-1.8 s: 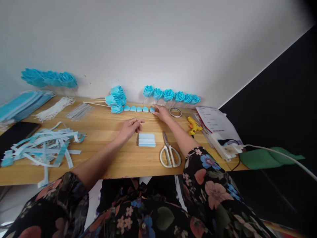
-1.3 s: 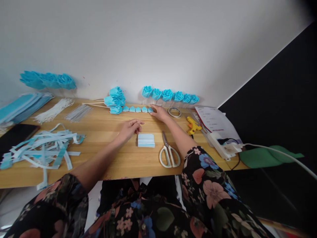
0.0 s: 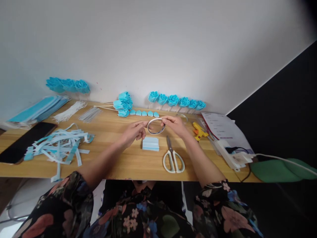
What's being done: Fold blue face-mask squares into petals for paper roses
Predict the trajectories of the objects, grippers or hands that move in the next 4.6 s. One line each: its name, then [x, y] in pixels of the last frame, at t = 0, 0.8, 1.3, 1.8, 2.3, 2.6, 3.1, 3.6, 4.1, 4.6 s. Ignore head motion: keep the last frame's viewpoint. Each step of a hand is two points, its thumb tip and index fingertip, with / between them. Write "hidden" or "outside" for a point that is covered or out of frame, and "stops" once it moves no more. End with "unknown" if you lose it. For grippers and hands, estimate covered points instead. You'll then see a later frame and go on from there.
white double-sided tape roll: [156, 126] [156, 126] [155, 130] [156, 127] [156, 128] [157, 127] [156, 127] [152, 121] [152, 122] [151, 118]
left hand: [148, 122]/[152, 124] [149, 126]/[151, 132] [151, 127]/[152, 131] [149, 126]/[149, 134] [151, 128]/[153, 133] [150, 127]/[152, 131] [150, 126]/[151, 132] [147, 123]/[150, 125] [146, 122]/[148, 125] [148, 123]/[149, 123]
right hand: [162, 119]/[159, 122] [164, 121]/[161, 121] [159, 124]/[157, 123] [164, 120]/[160, 124] [164, 121]/[160, 124] [165, 121]/[160, 123] [164, 121]/[160, 123] [166, 123]/[163, 121] [171, 160]/[171, 147] [177, 160]/[172, 149]

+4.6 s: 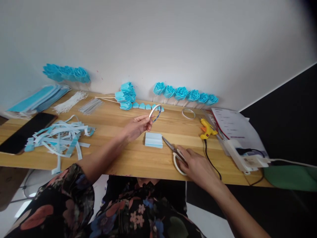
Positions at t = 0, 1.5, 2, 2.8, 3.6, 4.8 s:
white double-sided tape roll: [156, 113] [158, 120] [162, 124] [164, 122] [158, 119] [162, 124]
white-handled scissors: [177, 155] [175, 152] [168, 146] [176, 142] [174, 149] [171, 146]
left hand: [152, 118]/[154, 118] [148, 120]/[157, 127] [154, 130]/[158, 130] [159, 129]/[159, 132] [151, 118]/[150, 126] [155, 130]/[158, 133]
right hand: [182, 159]/[177, 147] [180, 156]/[161, 150] [172, 147]/[155, 144] [179, 139]/[159, 141] [179, 152]/[161, 146] [173, 143]/[157, 145]

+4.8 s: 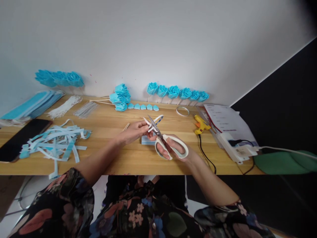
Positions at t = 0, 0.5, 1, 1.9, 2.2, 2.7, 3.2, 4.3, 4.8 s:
white-handled scissors: [165, 141] [169, 140] [166, 142] [166, 145] [165, 143] [167, 143] [167, 143] [166, 148] [165, 145]
left hand: [149, 128]/[153, 131] [150, 126]/[154, 128] [152, 127]/[152, 132] [145, 119]/[150, 128] [147, 122]/[152, 129] [149, 126]/[152, 131] [151, 126]/[154, 132] [146, 118]/[149, 129] [149, 125]/[150, 132]
right hand: [167, 139]/[152, 142] [171, 136]/[156, 140] [167, 139]/[153, 142] [168, 146]/[155, 146] [166, 142]/[153, 142] [167, 139]/[154, 143] [168, 139]/[155, 144] [169, 146]/[154, 147] [167, 143]/[154, 146]

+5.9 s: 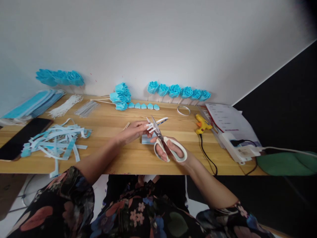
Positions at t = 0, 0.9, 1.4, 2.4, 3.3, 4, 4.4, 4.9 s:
left hand: [149, 126]/[152, 132] [151, 125]/[154, 129] [152, 126]/[151, 130] [147, 120]/[149, 128] [149, 123]/[149, 130] [151, 123]/[150, 129] [149, 118]/[147, 127] [146, 117]/[149, 129]
right hand: [167, 140]/[153, 144] [170, 139]/[156, 145] [163, 145]/[149, 146] [167, 143]/[155, 146] [170, 141]/[157, 146] [157, 150]/[148, 149] [166, 152]/[153, 147] [168, 146]/[154, 148]

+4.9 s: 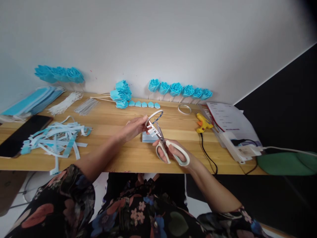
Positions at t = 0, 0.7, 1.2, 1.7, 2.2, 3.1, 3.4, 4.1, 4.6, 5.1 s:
white-handled scissors: [166, 146] [166, 145] [166, 144] [167, 150] [173, 148] [169, 145] [167, 144] stops
left hand: [147, 116]/[150, 127] [150, 123]/[149, 131] [144, 116]/[152, 125] [149, 119]/[151, 122] [148, 116]/[151, 117] [148, 114]/[149, 126] [149, 115]/[152, 125] [149, 119]/[152, 128] [150, 123]/[153, 130] [150, 123]/[151, 129]
right hand: [169, 145]/[155, 146] [168, 143]/[154, 145] [168, 143]/[154, 144] [170, 153]/[153, 151] [177, 148]/[161, 148] [171, 143]/[156, 146] [169, 143]/[154, 146] [167, 141]/[153, 145] stops

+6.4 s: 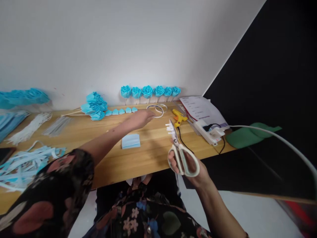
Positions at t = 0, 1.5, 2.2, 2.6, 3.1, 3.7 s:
white-handled scissors: [180, 151] [146, 152] [164, 139] [154, 139] [153, 138] [150, 144]
left hand: [153, 117]/[155, 117] [133, 172]/[136, 179] [121, 141]/[124, 142] [128, 139]/[129, 135] [128, 142]/[130, 138] [129, 141]/[131, 130]
right hand: [182, 148]/[169, 142] [155, 152]/[149, 148] [169, 135]/[164, 135] [158, 134]/[156, 134] [158, 132]/[156, 133] [132, 138]/[135, 137]

